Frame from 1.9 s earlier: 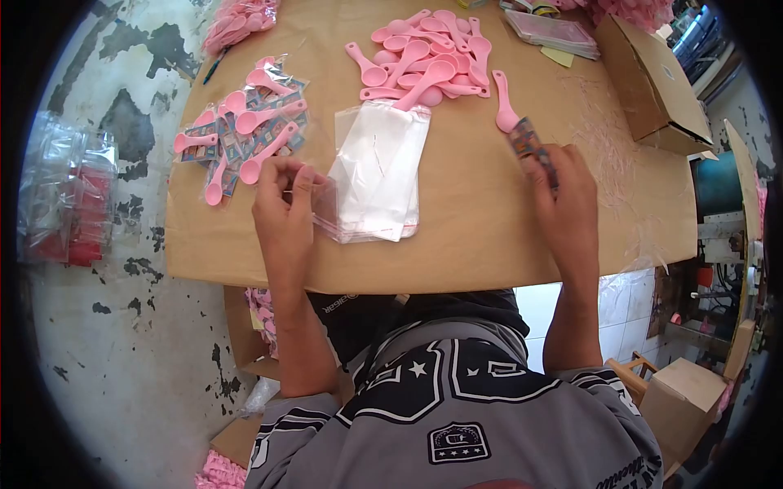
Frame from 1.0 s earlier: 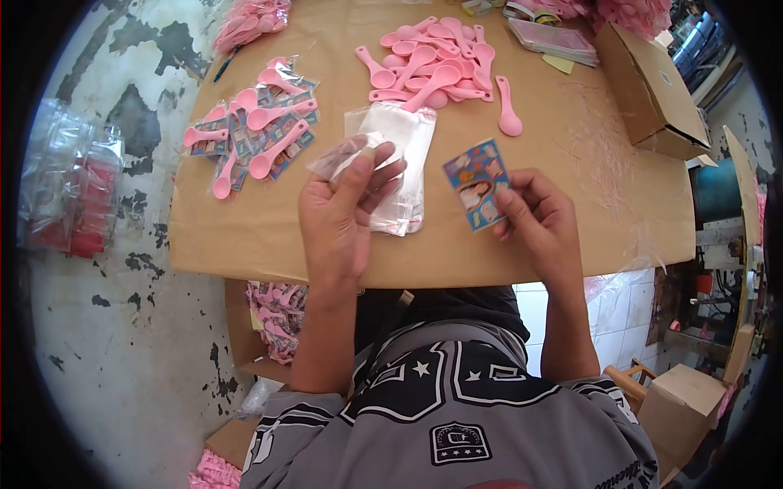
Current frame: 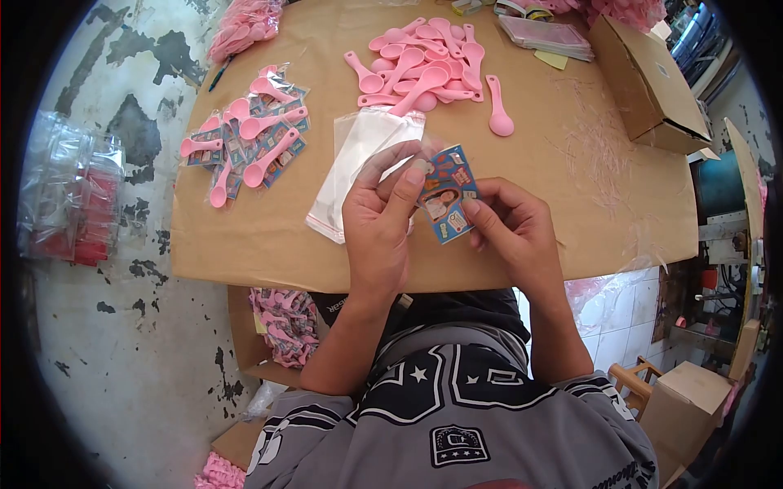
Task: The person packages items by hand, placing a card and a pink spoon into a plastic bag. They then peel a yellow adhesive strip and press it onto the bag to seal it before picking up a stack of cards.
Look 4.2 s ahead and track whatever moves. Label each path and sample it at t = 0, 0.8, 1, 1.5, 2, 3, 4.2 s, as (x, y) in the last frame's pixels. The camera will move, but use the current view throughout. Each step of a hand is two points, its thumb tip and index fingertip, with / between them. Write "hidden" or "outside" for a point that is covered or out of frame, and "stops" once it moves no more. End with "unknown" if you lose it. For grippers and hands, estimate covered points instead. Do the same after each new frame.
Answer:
blue printed card with yellow back: (448, 193) (470, 195) (472, 197) (477, 194) (461, 191) (442, 181) (425, 200)
clear plastic bag: (401, 165) (413, 172) (404, 173) (371, 160) (416, 162) (444, 182) (431, 204)
left hand: (414, 170)/(412, 143) (431, 181)/(425, 154) (434, 186)/(422, 157) (410, 169)/(396, 147) (412, 175)/(411, 153) (456, 205)/(453, 184) (406, 180)/(411, 127)
right hand: (469, 204)/(460, 198) (491, 197)/(479, 190) (496, 195)/(483, 188) (507, 193)/(498, 187) (488, 195)/(479, 191) (486, 188)/(495, 174) (450, 214)/(459, 216)

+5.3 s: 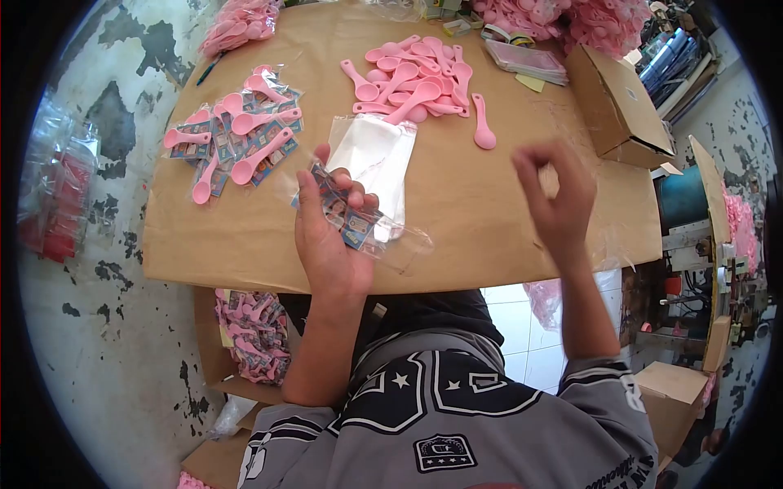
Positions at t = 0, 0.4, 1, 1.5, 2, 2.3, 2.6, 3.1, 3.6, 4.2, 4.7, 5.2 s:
blue printed card with yellow back: (341, 209) (340, 215) (330, 172) (385, 189) (392, 203) (376, 199) (377, 195) stops
clear plastic bag: (354, 219) (352, 225) (344, 177) (391, 196) (394, 203) (389, 203) stops
pink plastic spoon: (482, 123) (485, 129) (461, 208) (399, 204) (379, 189) (360, 184) (362, 181) (364, 177) (366, 178) (362, 175) stops
left hand: (299, 173)/(325, 149) (296, 184)/(326, 157) (280, 154)/(306, 124) (338, 159)/(374, 132) (366, 168)/(389, 145) (342, 166)/(362, 139) (347, 164)/(364, 136) (345, 160)/(366, 130) (346, 160)/(368, 131) (340, 157)/(363, 130) (335, 155)/(357, 128) (346, 151)/(368, 125)
right hand: (514, 166)/(517, 157) (498, 119)/(486, 110) (487, 231)/(476, 222) (452, 237)/(452, 216) (440, 236)/(463, 213) (441, 249)/(435, 231) (430, 242)/(420, 211) (427, 259)/(421, 210) (415, 265)/(418, 215) (422, 266)/(430, 247) (445, 225)/(446, 224) (479, 191)/(467, 154)

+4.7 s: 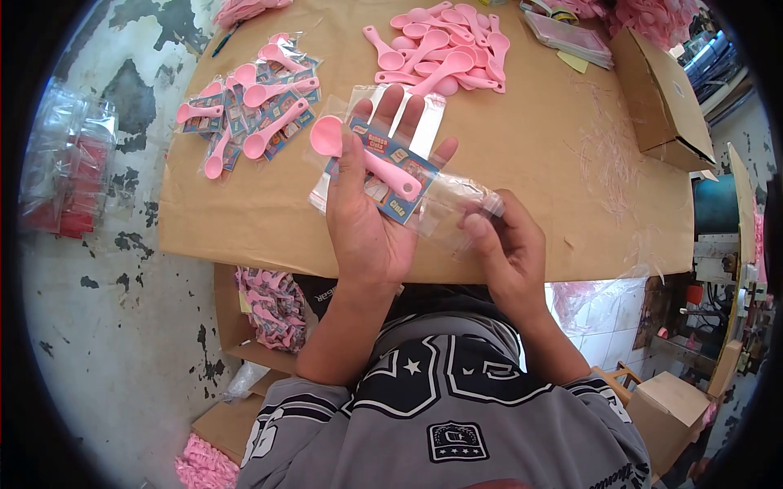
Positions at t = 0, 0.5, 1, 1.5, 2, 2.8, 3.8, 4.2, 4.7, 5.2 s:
blue printed card with yellow back: (387, 171) (392, 175) (465, 207) (474, 205) (486, 232) (477, 215) (487, 206) (439, 170) hidden hidden
clear plastic bag: (401, 178) (407, 183) (496, 233) (481, 182) (496, 211) (481, 197) (487, 204) (439, 170) hidden hidden
pink plastic spoon: (365, 156) (372, 157) (469, 185) (468, 247) (471, 251) (475, 259) hidden hidden hidden hidden
thin adhesive backing strip: hidden hidden hidden (485, 113) (551, 173) hidden hidden hidden (477, 177) (477, 177)
left hand: (343, 134)/(370, 103) (356, 129)/(385, 98) (423, 151)/(449, 134) (482, 183)/(478, 146) (496, 218)/(491, 146) (479, 190)/(484, 169) (478, 204)/(471, 167) (439, 191)/(440, 147) (269, 109)/(253, 61) (283, 88)/(274, 47)
right hand: (468, 219)/(470, 217) (511, 181)/(500, 138) (492, 206)/(482, 184) (505, 191)/(530, 137) (523, 168)/(533, 146) (540, 192)/(528, 178) (510, 204)/(518, 171) (505, 193)/(513, 154) (530, 185)/(538, 165) (528, 181)/(539, 159)

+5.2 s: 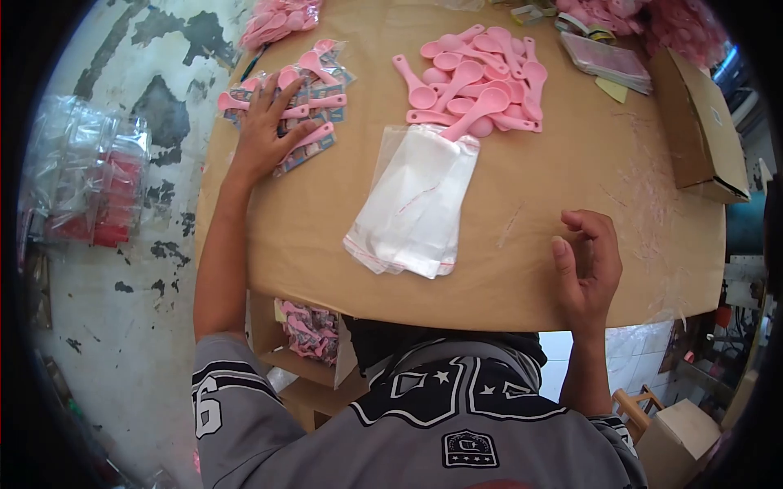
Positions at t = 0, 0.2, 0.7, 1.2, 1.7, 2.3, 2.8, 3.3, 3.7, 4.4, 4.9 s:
stack of blue printed cards: hidden hidden hidden hidden outside outside (555, 205) (516, 296) (484, 257) (428, 190) (482, 257)
yellow and lilac paper band: hidden hidden hidden hidden outside outside (562, 211) (518, 290) (482, 257) (420, 187) (470, 248)
left hand: (313, 125)/(301, 81) (307, 111)/(294, 61) (316, 154)/(316, 103) (367, 253)/(363, 204) (352, 259)/(329, 209) (335, 247)/(314, 200) (341, 249)/(316, 205) (522, 321)/(515, 242) (501, 288)/(463, 214) (452, 218)/(392, 167) (494, 271)/(445, 204)
right hand: (558, 242)/(571, 219) (569, 256)/(589, 219) (564, 277)/(570, 221) (571, 278)/(569, 229) outside outside (580, 251)/(589, 198) (559, 308)/(560, 239) (527, 284)/(534, 200) (498, 357)/(486, 304) (510, 345)/(535, 214)

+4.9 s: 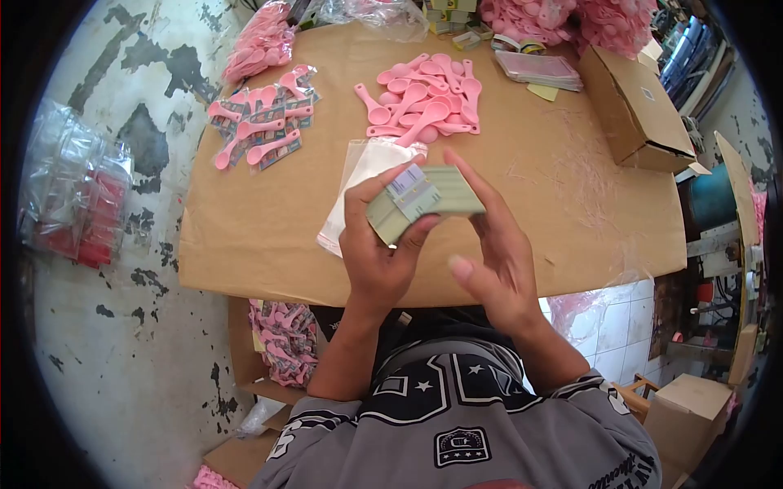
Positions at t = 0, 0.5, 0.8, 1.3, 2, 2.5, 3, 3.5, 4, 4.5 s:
stack of blue printed cards: (423, 199) (429, 201) (364, 174) (417, 196) (434, 202) (421, 191) (435, 215) (428, 201) (434, 192) (404, 170)
yellow and lilac paper band: (414, 193) (425, 200) (354, 170) (402, 203) (436, 201) (422, 192) (435, 212) (428, 201) (436, 193) (399, 170)
left hand: (437, 215)/(394, 169) (445, 227)/(402, 180) (374, 186)/(338, 162) (394, 221)/(386, 181) (443, 234)/(419, 174) (434, 228)/(402, 176) (440, 237)/(408, 192) (433, 224)/(397, 188) (435, 218)/(407, 180) (407, 193)/(379, 163)
right hand: (457, 259)/(457, 162) (469, 216)/(460, 142) (438, 388)/(419, 305) (427, 231)/(427, 197) (451, 218)/(467, 132) (442, 206)/(453, 140) (461, 248)/(481, 175) (463, 266)/(477, 199) (475, 218)/(478, 146) (473, 274)/(498, 188)

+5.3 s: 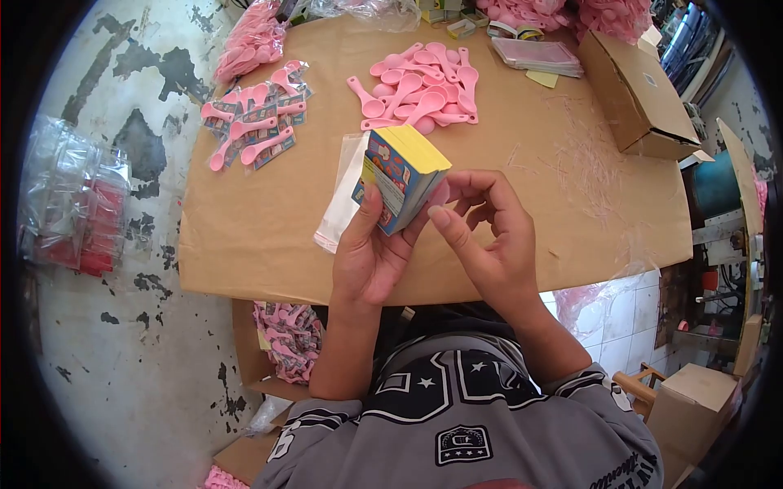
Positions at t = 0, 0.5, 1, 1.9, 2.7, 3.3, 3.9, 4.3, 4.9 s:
stack of blue printed cards: (401, 177) (404, 192) (390, 216) (482, 245) (481, 235) (478, 238) (481, 236) (481, 231) (462, 193)
yellow and lilac paper band: (389, 196) (462, 140) (555, 83) (560, 51) stops
left hand: (367, 187)/(392, 163) (358, 200)/(383, 172) (348, 225)/(374, 195) (477, 265)/(465, 218) (472, 266)/(441, 202) (454, 265)/(438, 212) (455, 243)/(451, 218) (465, 259)/(450, 238) (450, 329)/(473, 287)
right hand: (439, 216)/(453, 180) (514, 164)/(514, 157) (591, 92)/(589, 85) (503, 263)/(499, 217) (499, 259)/(510, 195) (492, 260)/(508, 195) (505, 239)/(505, 189) (499, 222)/(503, 176) (467, 180)/(447, 158)

